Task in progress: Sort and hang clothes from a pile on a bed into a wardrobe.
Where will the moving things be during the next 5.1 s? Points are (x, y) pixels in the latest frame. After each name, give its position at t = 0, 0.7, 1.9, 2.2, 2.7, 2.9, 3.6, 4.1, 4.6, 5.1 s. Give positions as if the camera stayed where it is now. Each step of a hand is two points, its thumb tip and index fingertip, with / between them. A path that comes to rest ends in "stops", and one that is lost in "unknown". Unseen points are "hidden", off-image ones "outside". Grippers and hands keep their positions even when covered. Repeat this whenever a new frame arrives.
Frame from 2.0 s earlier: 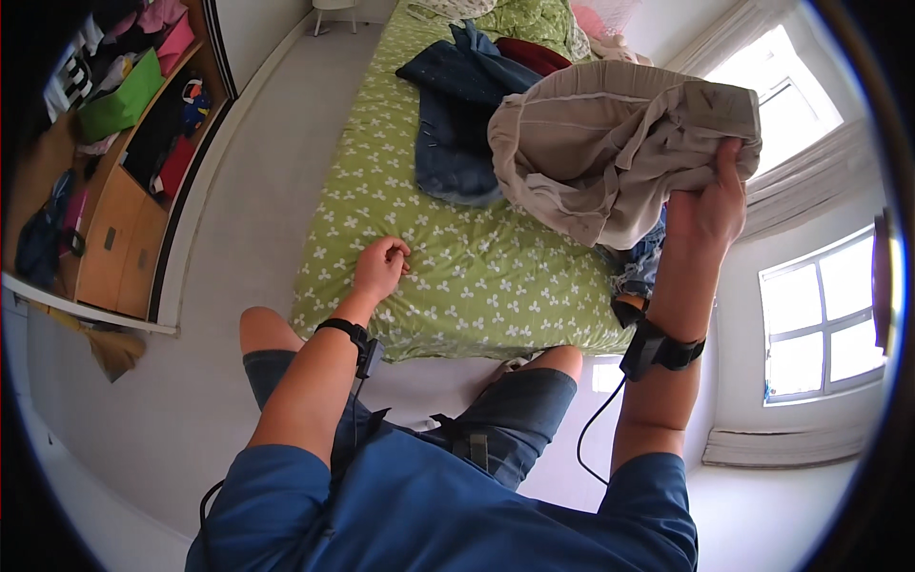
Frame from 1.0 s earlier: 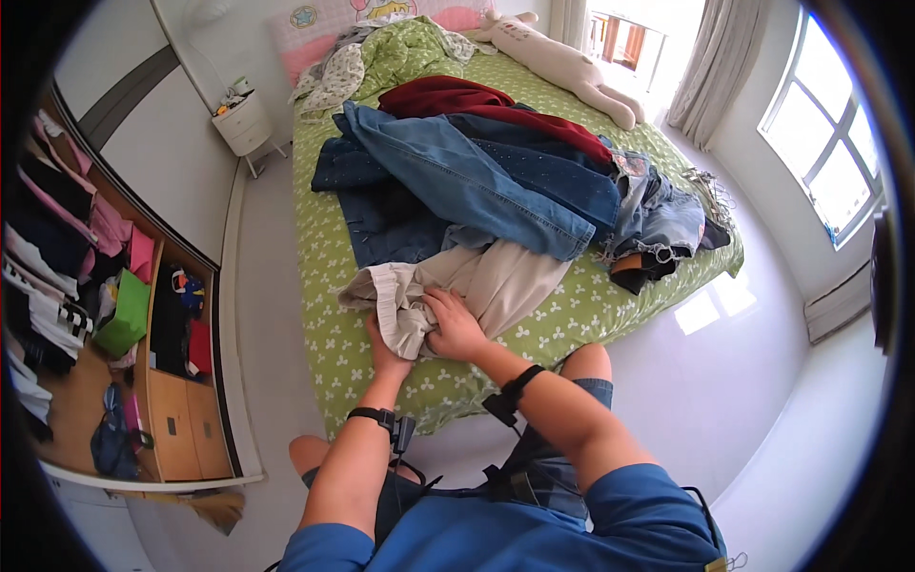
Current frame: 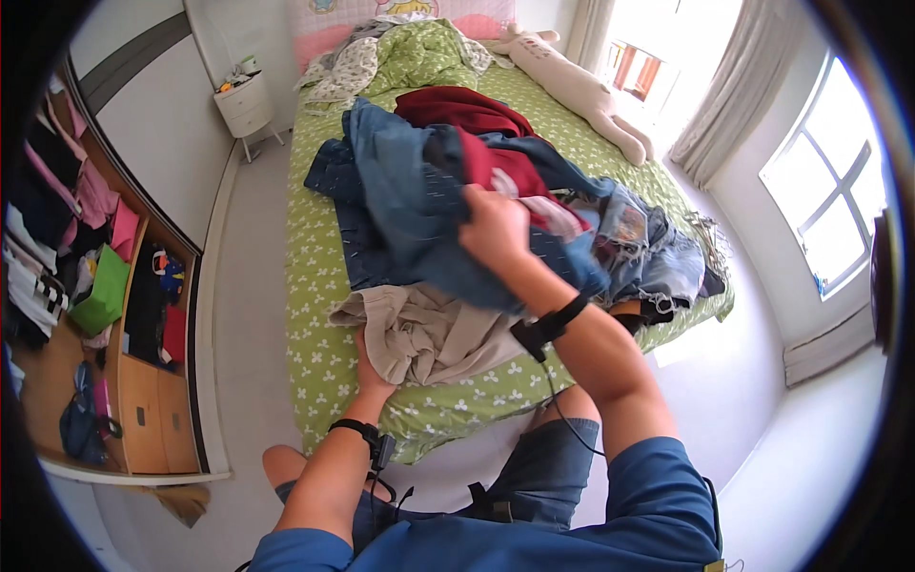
beige trousers: (436, 336) (579, 241) (579, 241) (579, 241) (579, 241) (579, 241) (579, 241) (559, 239) (492, 289) (489, 290)
bundle of denim clothes and red track pants: (450, 193) (422, 255) (452, 247) (426, 212) (444, 262) (437, 265) (433, 164) (440, 198) (409, 161) (428, 173)
left hand: (399, 342)/(376, 317) (382, 346)/(381, 327) (353, 246)/(367, 235) (363, 140)/(362, 113) (376, 293)/(334, 240) (382, 359)/(344, 318) (333, 136)/(292, 122) (452, 316)/(450, 248) (359, 181)/(352, 138) (387, 310)/(389, 252)
right hand: (471, 220)/(474, 206) (441, 356)/(436, 331) (396, 394)/(397, 356) (464, 244)/(469, 204) (488, 342)/(516, 286) (465, 345)/(503, 290) (533, 119)/(572, 103) (497, 270)/(501, 260) (477, 411)/(476, 393) (476, 378)/(485, 345)

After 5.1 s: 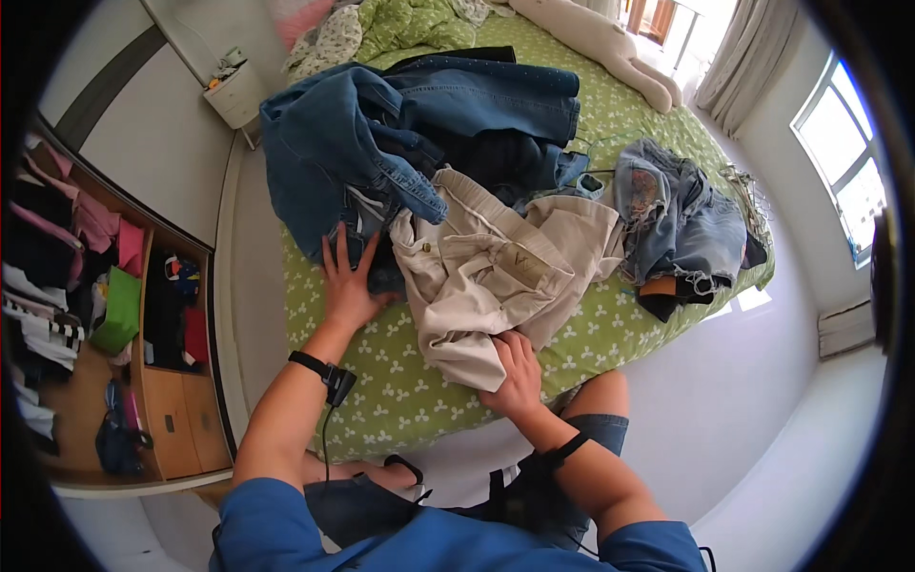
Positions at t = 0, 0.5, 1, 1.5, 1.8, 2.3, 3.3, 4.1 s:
beige trousers: (493, 272) (486, 267) (489, 265) (484, 270) (465, 320) (467, 341) (398, 396) (404, 307)
bundle of denim clothes and red track pants: (407, 143) (426, 115) (438, 103) (377, 152) stops
left hand: (386, 297)/(379, 235) (362, 155)/(354, 138) (382, 168)/(381, 138) (413, 247)/(388, 224) (391, 279)/(373, 254) (396, 337)/(385, 264) (327, 389)/(325, 351) (335, 323)/(369, 314)
right hand: (484, 372)/(492, 336) (479, 382)/(492, 343) (479, 384)/(492, 346) (483, 361)/(484, 328) (459, 406)/(425, 397) (454, 379)/(440, 365) (456, 253)/(460, 234) (484, 275)/(516, 233)

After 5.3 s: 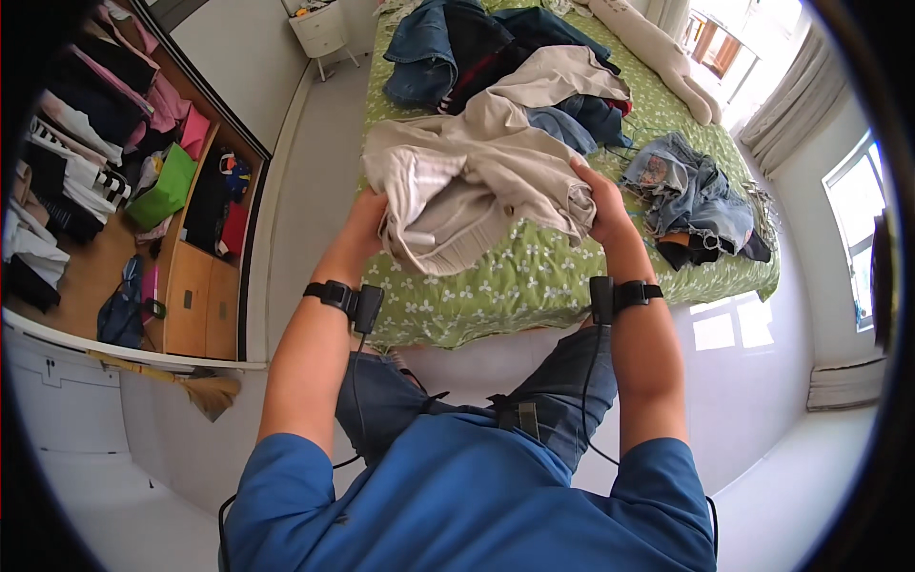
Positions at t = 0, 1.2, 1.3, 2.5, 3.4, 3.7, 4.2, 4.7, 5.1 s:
beige trousers: (479, 172) (463, 196) (468, 196) (472, 194) stops
left hand: (406, 191)/(412, 185) (422, 273)/(413, 250) (426, 267)/(414, 248) (470, 255)/(472, 250) (481, 277)/(491, 266) (478, 278)/(487, 269) (481, 264)/(476, 261) (471, 257)/(469, 256) (466, 216)/(460, 191)
right hand: (568, 169)/(555, 177) (540, 268)/(533, 237) (535, 269)/(529, 244) (483, 259)/(486, 249) (492, 271)/(491, 260) (494, 263)/(490, 269) (490, 272)/(490, 265) (483, 269)/(485, 260) (474, 297)/(470, 318)

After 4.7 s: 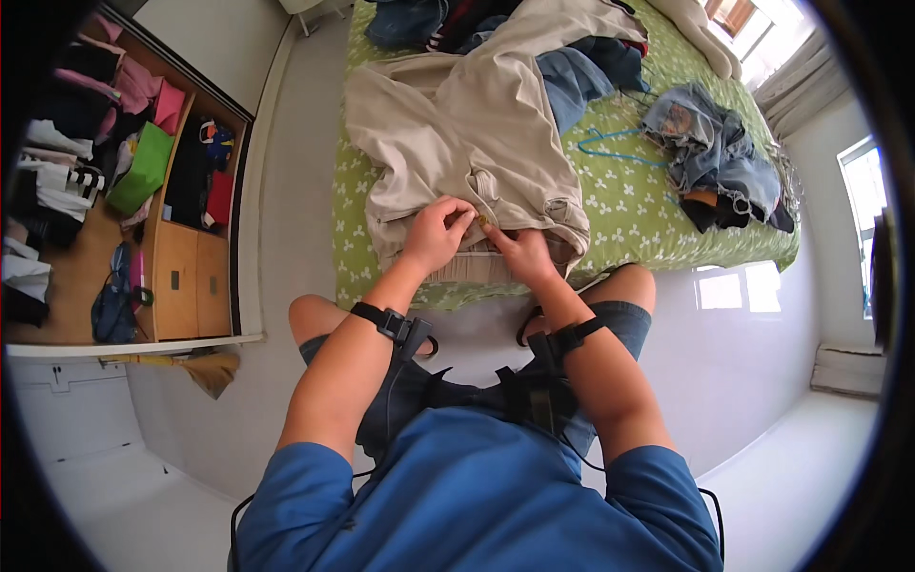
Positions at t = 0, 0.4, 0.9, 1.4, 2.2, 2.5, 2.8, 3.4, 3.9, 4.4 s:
left hand: (471, 216)/(468, 214) (464, 169)/(455, 141) (459, 171)/(458, 145) (445, 185)/(449, 158) (436, 177)/(440, 159) (437, 175)/(445, 163) (439, 180)/(452, 162) (441, 179)/(459, 165) (444, 182)/(458, 163) (447, 187)/(462, 165)
right hand: (484, 229)/(486, 218) (475, 261)/(470, 286) (463, 266)/(457, 284) (477, 223)/(477, 203) (444, 225)/(453, 194) (454, 213)/(443, 204) (448, 203)/(446, 199) (454, 211)/(454, 207) (454, 202)/(454, 199) (454, 201)/(453, 197)

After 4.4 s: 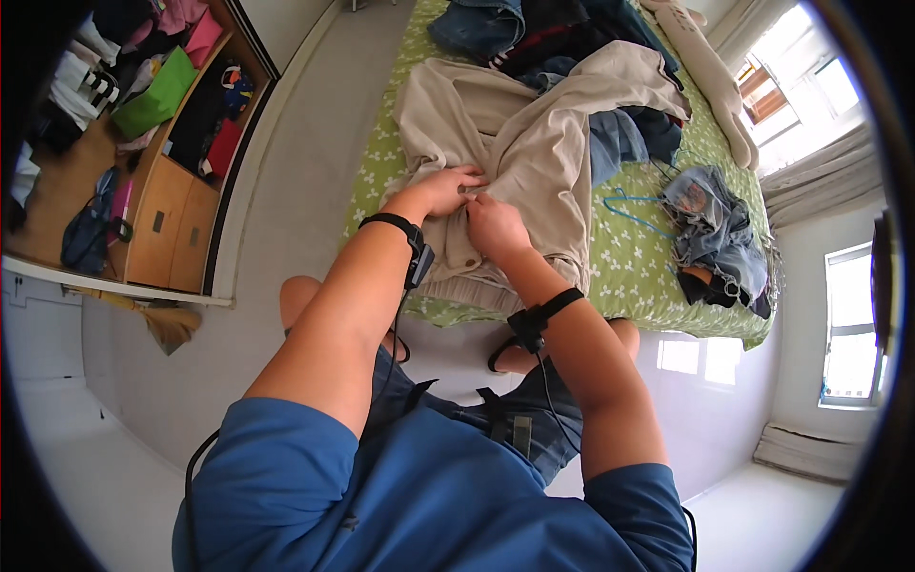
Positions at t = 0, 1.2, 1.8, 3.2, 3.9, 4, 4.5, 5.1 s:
beige trousers: (500, 160) (502, 168) (510, 169) (501, 161) (502, 177) (511, 173) stops
left hand: (468, 200)/(486, 182) (475, 189)/(475, 168) (529, 271)/(533, 262) (517, 212)/(504, 192) (508, 213)/(495, 197) (523, 202)/(516, 185) (510, 188)/(525, 167) (532, 227)/(545, 198)
right hand: (473, 216)/(472, 211) (568, 257)/(564, 253) (538, 266)/(535, 247) (512, 230)/(500, 214) (529, 281)/(531, 268) (552, 306)/(565, 274) (615, 311)/(630, 283) (559, 314)/(567, 274)

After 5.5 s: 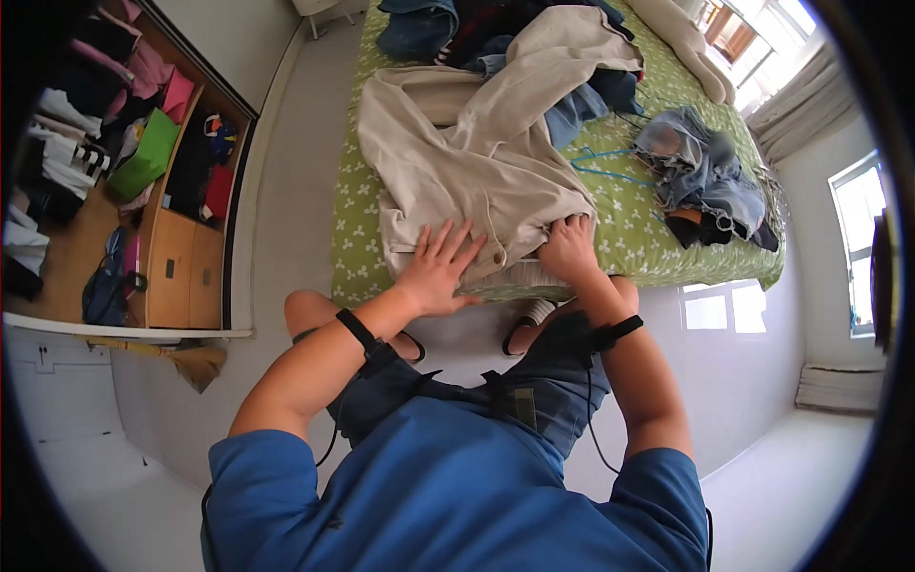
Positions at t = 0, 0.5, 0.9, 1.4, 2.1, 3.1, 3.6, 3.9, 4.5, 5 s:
left hand: (477, 291)/(483, 232) (406, 265)/(409, 255) (420, 272)/(428, 256) (457, 229)/(454, 224) (450, 209)/(445, 207) (442, 213)/(440, 178) (433, 216)/(433, 185) (394, 226)/(386, 217) (373, 166)/(361, 171) (382, 242)/(348, 213)
right hand: (542, 242)/(561, 216) (452, 257)/(460, 246) (448, 220)/(458, 225) (451, 259)/(448, 244) (425, 268)/(450, 287) (434, 206)/(448, 170) (447, 181)/(459, 180) (456, 184)/(468, 181) (570, 165)/(587, 165) (558, 215)/(598, 194)

